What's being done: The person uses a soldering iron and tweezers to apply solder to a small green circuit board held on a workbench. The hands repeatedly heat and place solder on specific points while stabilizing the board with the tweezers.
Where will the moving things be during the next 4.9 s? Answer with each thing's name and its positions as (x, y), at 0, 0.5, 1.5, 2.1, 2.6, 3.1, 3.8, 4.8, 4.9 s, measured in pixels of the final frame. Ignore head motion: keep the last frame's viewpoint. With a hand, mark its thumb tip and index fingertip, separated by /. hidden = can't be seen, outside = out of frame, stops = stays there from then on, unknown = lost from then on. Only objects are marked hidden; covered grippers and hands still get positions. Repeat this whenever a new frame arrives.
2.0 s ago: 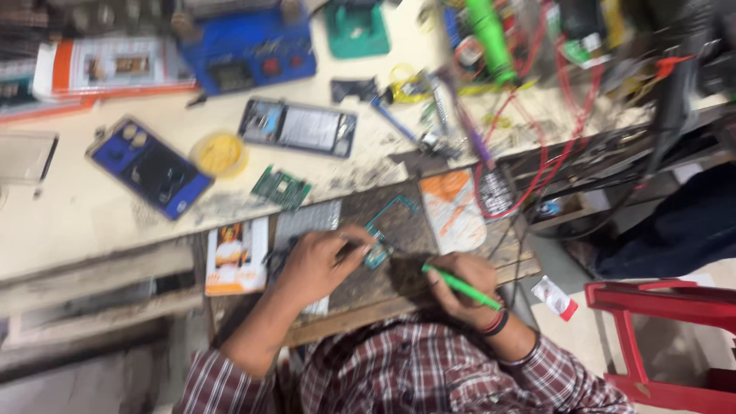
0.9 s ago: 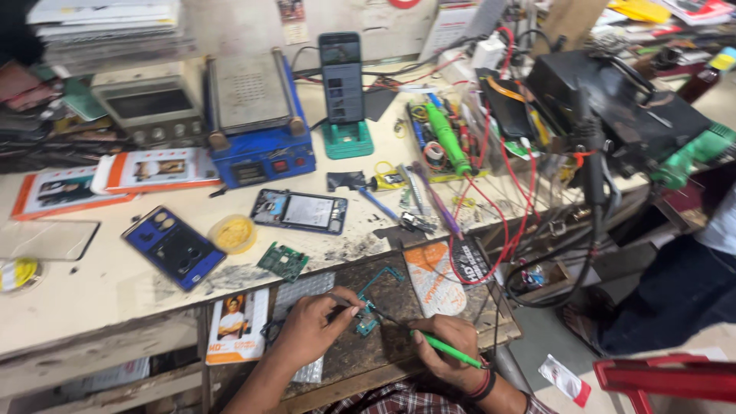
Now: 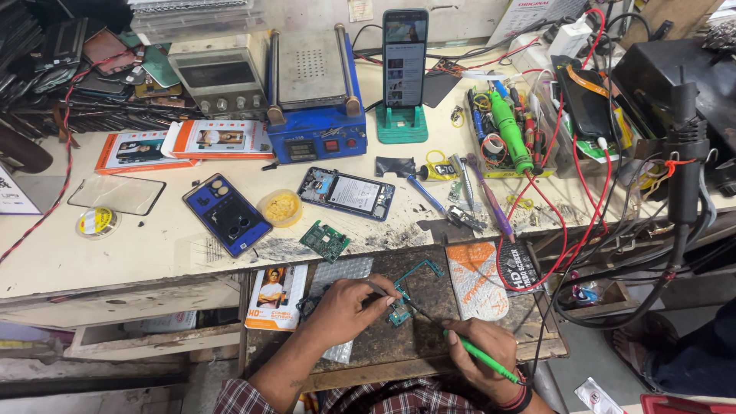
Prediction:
green soldering iron: (465, 344) (440, 337) (434, 306) (442, 290) (435, 278) (440, 268) (442, 258) stops
metal tweezers: (375, 287) (357, 283) (357, 256) (366, 243) (362, 233) (368, 225) (371, 215) stops
left hand: (391, 299)/(393, 295) (372, 296)/(375, 290) (368, 267)/(370, 264) (377, 253)/(380, 250) (373, 244)/(376, 241) (378, 235)/(379, 234) (382, 225)/(385, 220) (382, 224)/(380, 226) (382, 224)/(379, 227)
right hand: (450, 332)/(452, 330) (428, 325)/(430, 323) (422, 294)/(423, 293) (430, 278)/(431, 277) (424, 268)/(426, 267) (429, 258)/(430, 256) (431, 249)/(430, 246) stops

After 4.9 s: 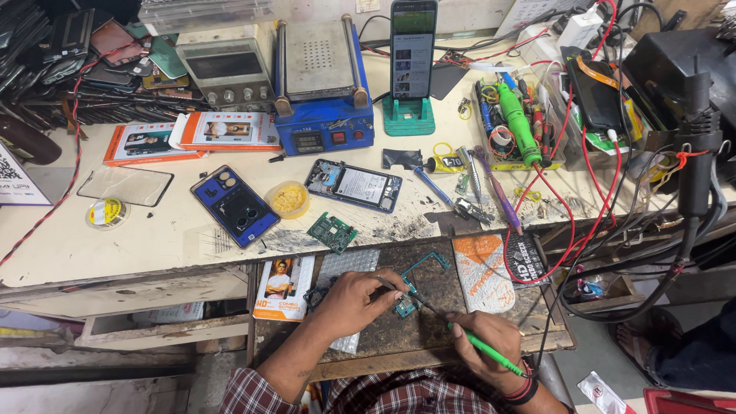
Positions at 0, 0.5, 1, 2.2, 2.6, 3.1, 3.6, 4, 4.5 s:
green soldering iron: (469, 338) (474, 338) (479, 311) (466, 207) (464, 202) (460, 201) (455, 189) (456, 186) (457, 180)
metal tweezers: (385, 284) (388, 286) (397, 263) (403, 177) (402, 175) (398, 171) (396, 163) (396, 160) (396, 156)
left hand: (399, 295)/(396, 296) (402, 298)/(403, 293) (411, 271)/(415, 264) (413, 181)/(415, 181) (411, 180)/(414, 179) (408, 177)/(412, 173) (405, 169)/(411, 165) (404, 164)/(406, 166) (404, 160)/(407, 161)
right hand: (455, 324)/(456, 321) (459, 326)/(460, 324) (466, 299)/(466, 297) (456, 197)/(459, 200) (453, 194)/(457, 196) (450, 193)/(453, 195) (447, 180)/(451, 183) (448, 178)/(450, 180) (447, 174)/(449, 176)

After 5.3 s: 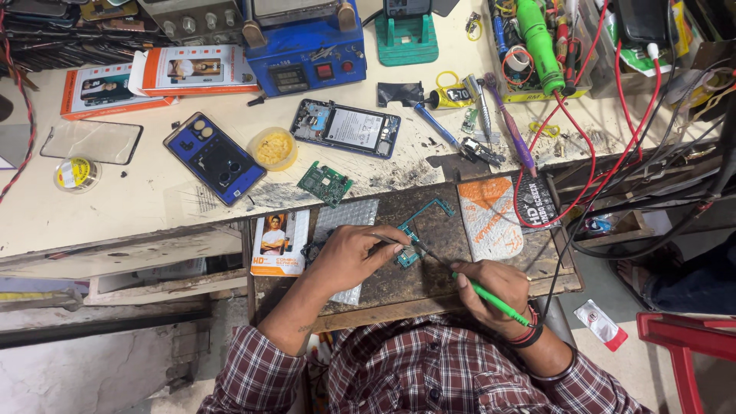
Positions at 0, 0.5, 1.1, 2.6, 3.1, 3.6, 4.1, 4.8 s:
green soldering iron: (473, 285) (475, 276) (472, 273) (452, 216) stops
metal tweezers: (388, 239) (389, 234) (387, 231) (380, 182) stops
left hand: (398, 249)/(402, 245) (399, 242)/(403, 239) (401, 239)/(404, 234) (391, 189)/(396, 183) stops
right hand: (461, 274)/(464, 274) (463, 262)/(466, 263) (460, 261)/(462, 261) (441, 204)/(444, 207) stops

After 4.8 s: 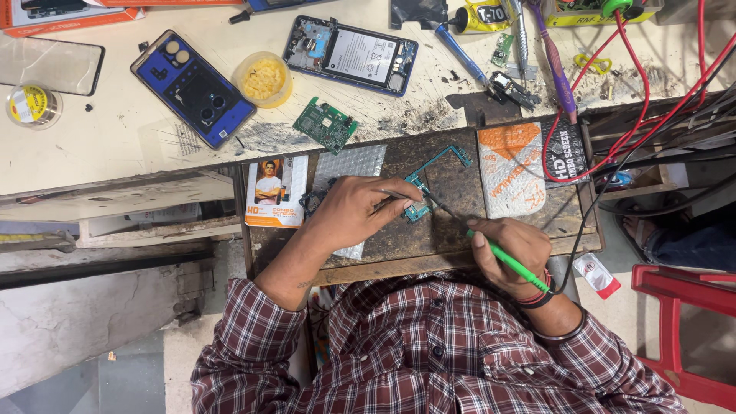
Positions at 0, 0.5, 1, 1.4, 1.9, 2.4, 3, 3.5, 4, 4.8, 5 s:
green soldering iron: (489, 245) (489, 246) (492, 242) (491, 234) (494, 229) (496, 230) (499, 227) (515, 210) (517, 148) (459, 131) (459, 147)
metal tweezers: (394, 194) (394, 196) (397, 194) (397, 180) (398, 179) (399, 176) (399, 176) (402, 165) (406, 115) (346, 98) (345, 110)
left hand: (410, 206)/(417, 197) (410, 207)/(417, 198) (411, 204)/(417, 195) (414, 194)/(421, 183) (414, 191)/(421, 180) (417, 188)/(425, 178) (417, 187)/(425, 176) (423, 171)/(432, 163) (421, 123)/(430, 113) (358, 105)/(364, 96) (360, 118)/(365, 109)
right hand: (476, 228)/(480, 232) (475, 229)/(481, 234) (479, 227)/(483, 231) (479, 218)/(481, 217) (481, 214)/(485, 218) (483, 213)/(486, 214) (487, 212)/(486, 211) (507, 195)/(507, 194) (510, 137)/(507, 133) (453, 118)/(452, 114) (453, 133)/(452, 130)

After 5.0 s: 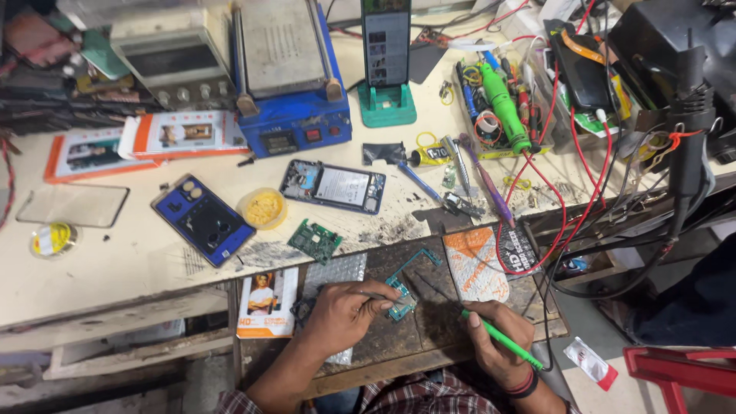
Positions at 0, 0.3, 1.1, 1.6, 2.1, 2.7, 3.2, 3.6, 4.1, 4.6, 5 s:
green soldering iron: (481, 323) (489, 336) (478, 342) (457, 342) (452, 346) (449, 339) (456, 338) (449, 336) stops
metal tweezers: (376, 297) (384, 303) (379, 312) (361, 313) (363, 312) (367, 308) stops
left hand: (390, 303)/(393, 295) (400, 311)/(403, 304) (393, 320)/(395, 314) (378, 322)/(373, 324) (377, 322)/(375, 322) (378, 313)/(383, 310) (384, 313)/(388, 308) stops
right hand: (474, 311)/(471, 306) (481, 324)/(479, 317) (470, 332)/(465, 323) (449, 331)/(444, 323) (444, 333)/(440, 325) (443, 327)/(437, 319) (449, 326)/(447, 321) (438, 325)/(436, 320) stops

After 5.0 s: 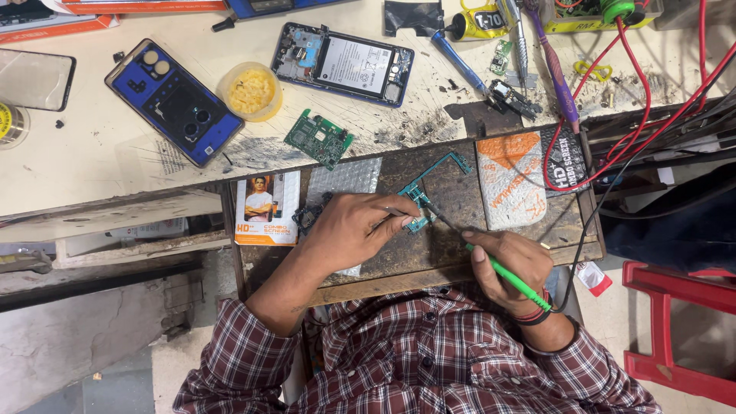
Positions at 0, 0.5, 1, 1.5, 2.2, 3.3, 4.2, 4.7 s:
green soldering iron: (488, 259) (488, 260) (488, 260) (489, 257) (488, 275) (493, 306) (483, 330) (482, 327)
metal tweezers: (393, 212) (393, 214) (394, 213) (392, 209) (389, 224) (385, 245) (377, 266) (376, 267)
left hand: (410, 221)/(414, 213) (409, 223)/(414, 215) (410, 221)/(416, 213) (408, 219)/(414, 211) (406, 234)/(410, 227) (406, 256)/(409, 245) (397, 279)/(401, 269) (396, 280)/(400, 272)
right hand: (476, 242)/(473, 235) (475, 243)/(472, 235) (477, 243)/(473, 235) (479, 241)/(475, 232) (475, 260)/(470, 250) (484, 295)/(477, 283) (470, 313)/(466, 304) (469, 309)/(463, 298)

